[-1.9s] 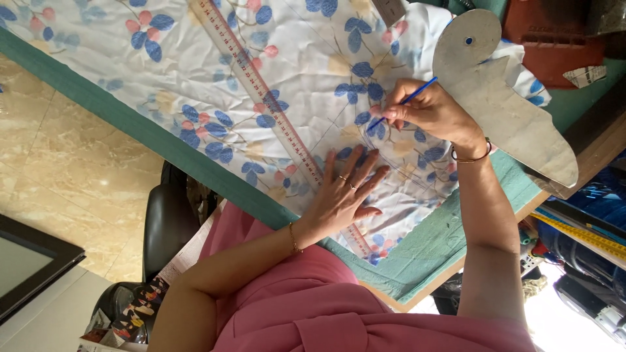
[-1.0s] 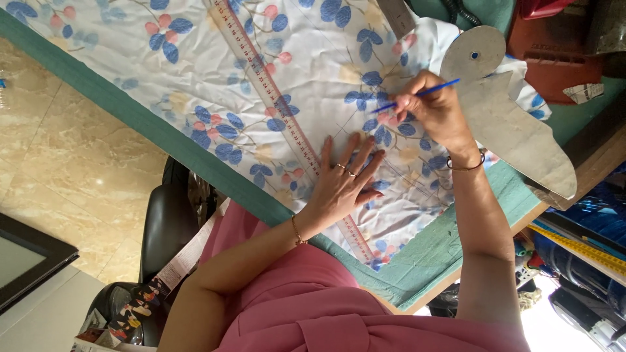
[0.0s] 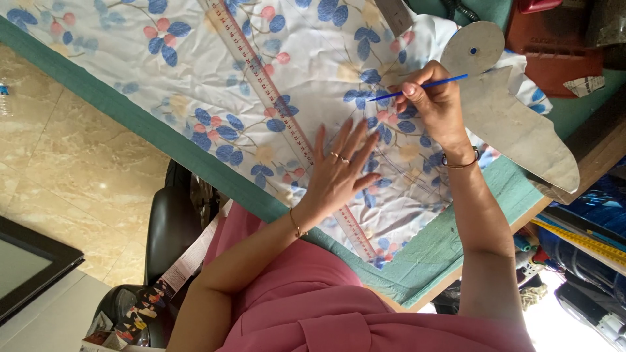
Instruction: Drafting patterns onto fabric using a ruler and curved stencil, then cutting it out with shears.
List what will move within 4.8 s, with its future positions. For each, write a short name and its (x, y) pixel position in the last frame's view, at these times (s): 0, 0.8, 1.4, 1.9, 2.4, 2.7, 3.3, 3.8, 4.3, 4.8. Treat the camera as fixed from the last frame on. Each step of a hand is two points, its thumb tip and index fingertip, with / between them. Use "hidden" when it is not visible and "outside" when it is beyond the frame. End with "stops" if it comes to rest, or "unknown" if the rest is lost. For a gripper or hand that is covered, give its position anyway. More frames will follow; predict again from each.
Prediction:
blue pen: (418, 88) (418, 84) (422, 82) (422, 85) (410, 91) (412, 91) (407, 101) (406, 95) (416, 81) (408, 108)
left hand: (382, 181)/(377, 136) (382, 173)/(374, 121) (381, 173)/(375, 121) (382, 173)/(374, 120) (346, 119)/(363, 88) (344, 118)/(356, 82) (350, 118)/(357, 81) (357, 124)/(359, 82) (361, 126)/(360, 83) (357, 121)/(362, 81)
right hand: (407, 86)/(411, 87) (407, 84)/(411, 82) (409, 80)/(414, 81) (412, 82)/(417, 81) (399, 89)/(404, 91) (401, 89)/(405, 90) (396, 99)/(398, 101) (394, 93)/(400, 94) (406, 80)/(410, 79) (396, 105)/(400, 107)

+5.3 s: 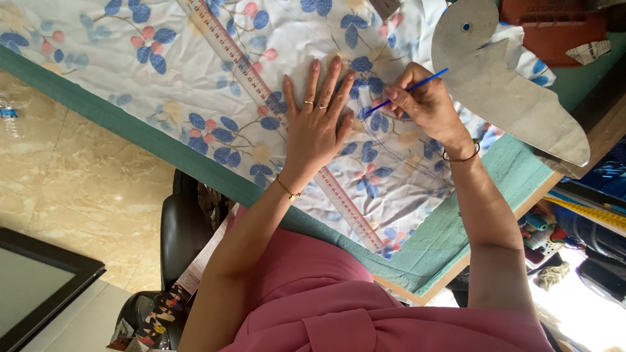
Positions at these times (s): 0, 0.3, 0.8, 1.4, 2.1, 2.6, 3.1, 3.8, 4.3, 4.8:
blue pen: (406, 92) (408, 96) (391, 208) (409, 218) (501, 209) (566, 203) (553, 197) (556, 195) (548, 196) (543, 198)
clear plastic ruler with red markings: (273, 106) (273, 106) (293, 97) (331, 111) (355, 136) stops
grey French curve stencil: (503, 89) (503, 89) (503, 89) (503, 89) (478, 123) (463, 143) (452, 147) stops
left hand: (351, 113)/(351, 71) (353, 113)/(354, 73) (373, 116)/(373, 81) (337, 126)/(348, 113) (381, 206)/(406, 191) (406, 213)/(434, 188) (432, 200)/(456, 166) (433, 196)/(452, 164) (435, 196)/(453, 162) (437, 202)/(458, 159)
right hand: (392, 92)/(396, 95) (394, 103)/(397, 105) (378, 203)/(384, 190) (387, 210)/(407, 199) unknown

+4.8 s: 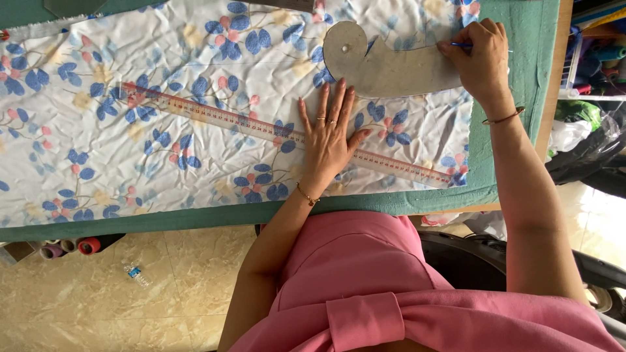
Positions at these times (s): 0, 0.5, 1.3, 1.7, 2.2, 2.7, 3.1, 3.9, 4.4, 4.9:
blue pen: (475, 46) (474, 49) (478, 55) (378, 137) (321, 97) (343, 116) (415, 133) (323, 90) (328, 93) (383, 121)
grey French curve stencil: (397, 72) (396, 73) (396, 76) (400, 74) (396, 77) (395, 81) (397, 85) (402, 81) (401, 82) (401, 88)
left hand: (370, 131)/(350, 89) (370, 132)/(349, 88) (363, 119)/(350, 89) (354, 74)/(352, 64) (351, 83)/(354, 64) (348, 82)/(353, 60) (349, 86)/(354, 66) (356, 84)/(357, 66) stops
right hand: (447, 48)/(460, 49) (445, 51)/(460, 53) (445, 56)/(457, 53) (404, 136)/(377, 131) (315, 94)/(316, 86) (340, 115)/(338, 111) (420, 128)/(412, 125) (309, 88)/(319, 88) (318, 87)/(325, 85) (386, 118)/(379, 116)

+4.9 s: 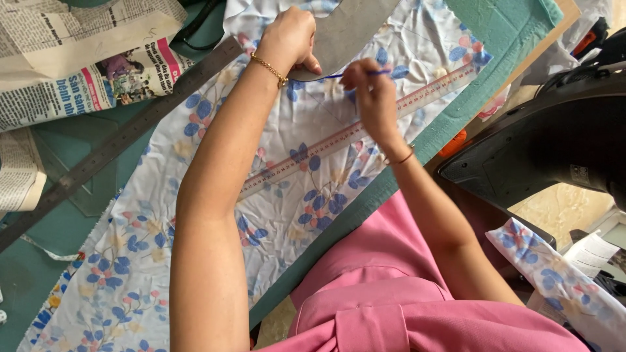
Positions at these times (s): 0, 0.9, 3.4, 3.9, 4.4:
blue pen: (354, 74) (294, 110) hidden hidden hidden
left hand: (309, 65)/(303, 51) (315, 69)/(302, 54) (456, 115)/(439, 106) (533, 57)/(552, 51) (552, 102)/(555, 109)
right hand: (354, 70)/(347, 75) (281, 110)/(286, 104) unknown

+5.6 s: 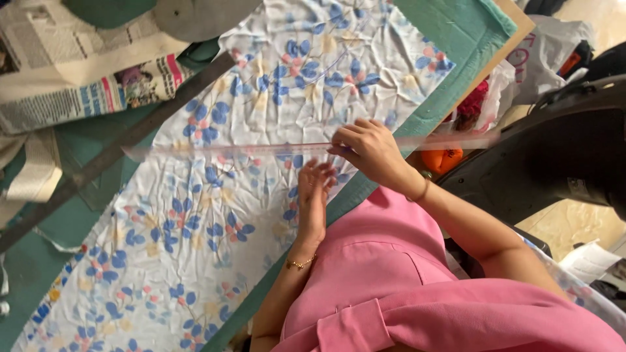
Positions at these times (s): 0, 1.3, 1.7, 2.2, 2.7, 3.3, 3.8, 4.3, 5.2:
blue pen: hidden (441, 87) (423, 67) (421, 67) (402, 92) (398, 99) (426, 129) (449, 154) (468, 86)
clear plastic ruler with red markings: (315, 148) outside outside outside outside outside (336, 21) (394, 92) (432, 86)
left hand: (318, 170)/(321, 158) (357, 104)/(359, 78) (362, 104)/(362, 79) (364, 106)/(365, 80) (366, 107)/(365, 80) (365, 106)/(365, 80) outside (378, 87)/(358, 87) (417, 108)/(392, 75)
right hand: (331, 152)/(339, 145) (452, 87)/(436, 86) (429, 69)/(418, 67) (424, 73)/(415, 71) (398, 97)/(395, 97) (403, 96)/(402, 98) (400, 134)/(392, 117) (439, 149)/(436, 146) (488, 78)/(463, 85)

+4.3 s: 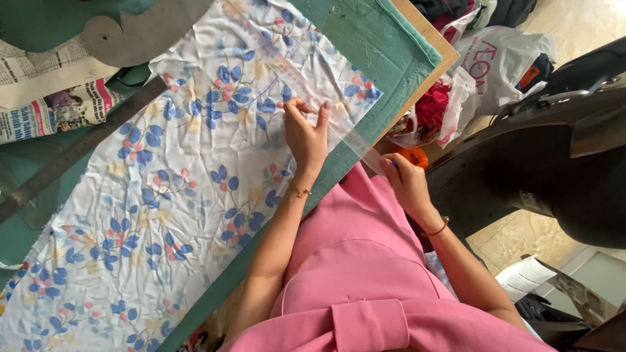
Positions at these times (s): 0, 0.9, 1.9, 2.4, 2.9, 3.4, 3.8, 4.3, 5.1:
blue pen: (395, 166) (403, 104) (380, 94) (399, 105) (378, 93) (434, 147) hidden hidden (428, 41)
clear plastic ruler with red markings: (323, 112) (351, 112) (351, 110) (355, 113) (353, 110) (349, 101) (366, 76) (398, 32) outside
left hand: (324, 103)/(306, 103) (362, 123)/(338, 92) (363, 120)/(337, 90) (365, 121)/(338, 92) (365, 119)/(337, 91) (365, 118)/(340, 87) (366, 111)/(334, 80) (406, 106)/(377, 71) (449, 106)/(433, 75)
right hand: (386, 161)/(383, 159) (419, 96)/(400, 102) (383, 90)/(375, 97) (397, 94)/(390, 106) (377, 90)/(372, 96) (401, 139)/(405, 131) (410, 129)/(420, 110) (436, 76)/(445, 50) (427, 35)/(424, 41)

